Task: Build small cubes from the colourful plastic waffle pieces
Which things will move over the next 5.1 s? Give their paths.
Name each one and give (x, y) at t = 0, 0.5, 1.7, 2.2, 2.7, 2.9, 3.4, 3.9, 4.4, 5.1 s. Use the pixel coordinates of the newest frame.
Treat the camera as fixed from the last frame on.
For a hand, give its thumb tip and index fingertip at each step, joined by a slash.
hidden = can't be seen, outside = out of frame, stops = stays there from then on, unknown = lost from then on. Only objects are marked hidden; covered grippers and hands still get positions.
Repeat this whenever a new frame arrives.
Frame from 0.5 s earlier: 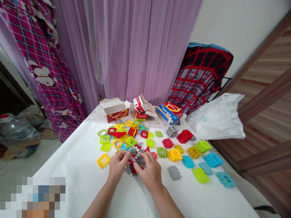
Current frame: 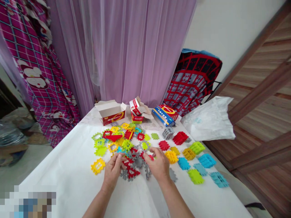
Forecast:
grey waffle piece: (149, 154) (169, 130) stops
left hand: (121, 155)/(124, 156) (124, 156)/(126, 156) (124, 156)/(126, 157) (123, 156)/(125, 157) (119, 155)/(121, 158) (119, 155)/(121, 159) (116, 161)/(114, 165) (119, 162)/(117, 165) (117, 160)/(116, 165) (129, 148)/(122, 140)
right hand: (147, 153)/(149, 150) (173, 132)/(175, 132) (172, 132)/(174, 132) (154, 139)/(152, 141) (139, 160)/(135, 160) (141, 158)/(137, 157) (150, 153)/(146, 152) (151, 167)/(145, 166) (149, 170)/(144, 171) (151, 168)/(145, 169)

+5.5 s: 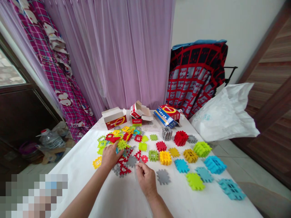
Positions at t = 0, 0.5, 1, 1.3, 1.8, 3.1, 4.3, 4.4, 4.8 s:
lime green window waffle piece: (122, 144) (136, 163) (138, 159) (140, 160) (200, 148) stops
left hand: (122, 150)/(119, 142) (132, 168)/(135, 155) (137, 158)/(133, 156) (138, 159)/(134, 157) (128, 162)/(128, 157) (124, 164)/(125, 158) (121, 163)/(124, 160) (120, 163)/(124, 160) (104, 155)/(103, 153)
right hand: (138, 167)/(135, 168) (140, 163)/(140, 156) (139, 167)/(141, 156) (139, 168)/(143, 157) (195, 150)/(198, 146) (205, 148)/(210, 144) (140, 165)/(137, 163) stops

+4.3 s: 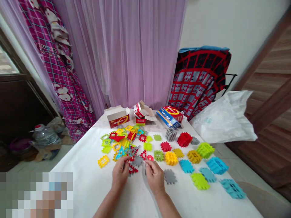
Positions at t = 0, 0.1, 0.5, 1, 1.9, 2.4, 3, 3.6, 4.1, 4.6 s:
lime green solid waffle piece: (106, 150) (106, 150) (106, 150) (105, 144) (144, 165) (167, 167) (200, 177) (199, 176) (199, 176) (200, 180)
left hand: (127, 162)/(131, 159) (127, 162)/(130, 159) (108, 154)/(107, 151) (103, 149)/(104, 152) (141, 166)/(139, 170) (144, 169)/(143, 168) (110, 169)/(111, 164) stops
right hand: (148, 164)/(144, 162) (148, 165)/(144, 163) (147, 165)/(144, 163) (147, 165)/(143, 163) (144, 174)/(145, 159) (168, 175)/(167, 160) (208, 188)/(197, 168) (205, 187)/(194, 168) (205, 187)/(194, 168) (205, 172)/(196, 158)

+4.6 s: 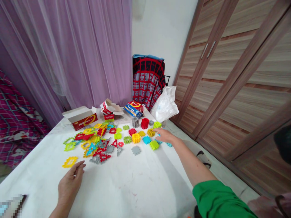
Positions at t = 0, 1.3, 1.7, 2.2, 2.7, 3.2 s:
lime green window waffle piece: (70, 146) (71, 147) (103, 149) (113, 148) (120, 142) (121, 141)
left hand: (83, 166)/(85, 163) (70, 148)/(71, 152) (101, 151)/(101, 156) (111, 149)/(110, 154) (119, 144)/(118, 148) (120, 144)/(119, 148)
right hand: (157, 139)/(152, 133) (109, 156)/(104, 158) (111, 150)/(110, 146) (118, 147)/(116, 144) (125, 145)/(126, 139) (126, 146)/(127, 141)

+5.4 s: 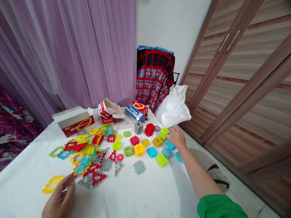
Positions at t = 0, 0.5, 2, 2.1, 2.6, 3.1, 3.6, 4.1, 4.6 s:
lime green open frame waffle piece: (57, 152) (57, 152) (57, 152) (57, 152) (57, 152) (57, 152) (57, 152) (56, 151) (49, 158)
right hand: (168, 134)/(169, 130) (167, 135)/(166, 131) (171, 136)/(167, 137) (170, 136)/(167, 137) (159, 139)/(153, 139) (108, 166)/(100, 166) (107, 170)/(98, 173) stops

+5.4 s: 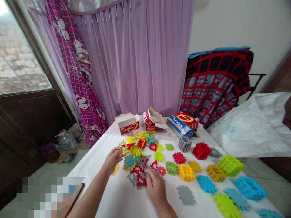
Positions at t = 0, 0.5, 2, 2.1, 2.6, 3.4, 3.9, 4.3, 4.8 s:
lime green open frame waffle piece: (123, 147) (140, 159) (150, 176) (153, 176) (171, 165) stops
left hand: (123, 150)/(121, 150) (137, 161)/(133, 159) (150, 174)/(146, 176) (148, 173)/(147, 175) (126, 172)/(126, 168) (127, 172)/(127, 168) (127, 171)/(127, 167) (127, 171)/(127, 167) (124, 169)/(124, 165)
right hand: (150, 175)/(143, 172) (150, 172)/(149, 163) (149, 184)/(148, 168) (154, 182)/(152, 166) (172, 173)/(170, 160) (174, 174)/(172, 162) (173, 173)/(172, 163) (173, 174)/(171, 164) (172, 165)/(168, 155)

